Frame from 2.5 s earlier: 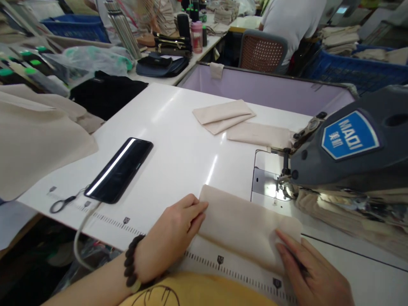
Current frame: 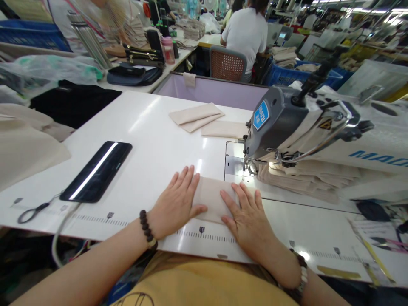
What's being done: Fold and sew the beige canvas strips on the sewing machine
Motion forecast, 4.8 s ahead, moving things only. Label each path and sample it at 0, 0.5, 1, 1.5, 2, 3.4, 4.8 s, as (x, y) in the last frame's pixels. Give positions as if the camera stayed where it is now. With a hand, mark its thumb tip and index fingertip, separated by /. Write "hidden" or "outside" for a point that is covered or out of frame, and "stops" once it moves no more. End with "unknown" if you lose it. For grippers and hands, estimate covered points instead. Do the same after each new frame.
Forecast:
beige canvas piece: (212, 201) (221, 189) (230, 161) (233, 157) (234, 156) (231, 143) (210, 177)
left hand: (204, 204)/(198, 175) (219, 195)/(212, 180) (239, 180)/(237, 174) (240, 177)/(240, 169) (240, 174)/(241, 165) (241, 174)/(240, 170) (242, 197)/(242, 198)
right hand: (224, 213)/(221, 193) (236, 206)/(231, 191) (251, 188)/(239, 182) (252, 184)/(243, 178) (252, 185)/(242, 176) (254, 185)/(244, 172) (261, 196)/(249, 199)

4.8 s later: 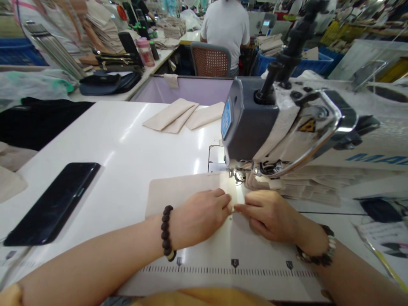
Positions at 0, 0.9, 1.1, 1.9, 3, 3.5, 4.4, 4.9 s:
beige canvas piece: (190, 194) (192, 165) (192, 163) (175, 199) (212, 184) (215, 165) (215, 161) (214, 157)
left hand: (227, 215)/(229, 214) (225, 183)/(230, 177) (224, 181)/(229, 175) (195, 218)/(207, 204) (219, 206)/(223, 192) (226, 192)/(228, 178) (225, 185)/(227, 174) (227, 193)/(227, 194)
right hand: (249, 212)/(237, 215) (246, 199)/(233, 184) (246, 199)/(233, 184) (247, 196)/(234, 193) (247, 201)/(233, 197) (243, 200)/(236, 200) (244, 198)/(232, 187) (245, 199)/(232, 187)

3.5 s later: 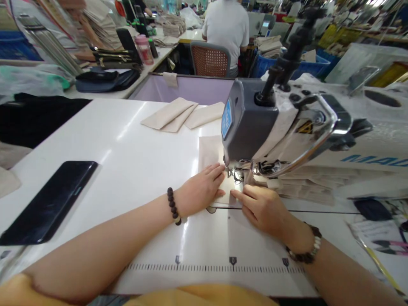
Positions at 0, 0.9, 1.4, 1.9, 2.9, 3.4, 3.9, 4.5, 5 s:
beige canvas piece: (214, 165) (215, 161) (214, 157) (211, 149) (190, 192) (191, 171) (191, 161) (181, 135) (178, 135)
left hand: (225, 191)/(227, 178) (223, 184)/(226, 173) (226, 193)/(225, 193) (226, 187)/(226, 183) (223, 217)/(226, 213) (222, 194)/(227, 191) (222, 183)/(228, 179) (201, 166)/(205, 154) (206, 205)/(209, 205)
right hand: (242, 199)/(235, 199) (243, 197)/(230, 186) (243, 198)/(230, 186) (244, 197)/(231, 183) (245, 209)/(234, 211) (244, 199)/(231, 185) (245, 198)/(230, 185) (248, 210)/(230, 194) unknown

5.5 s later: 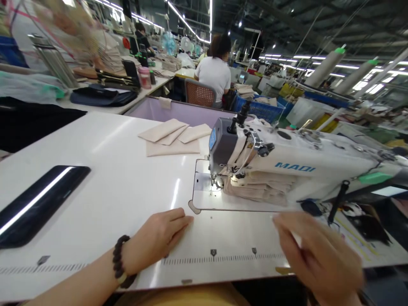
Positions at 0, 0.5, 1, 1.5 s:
beige canvas piece: hidden (259, 177) (269, 204) (238, 250)
left hand: (187, 226)/(194, 224) (188, 226)/(195, 225) (189, 227)/(199, 224) (200, 246)/(198, 255)

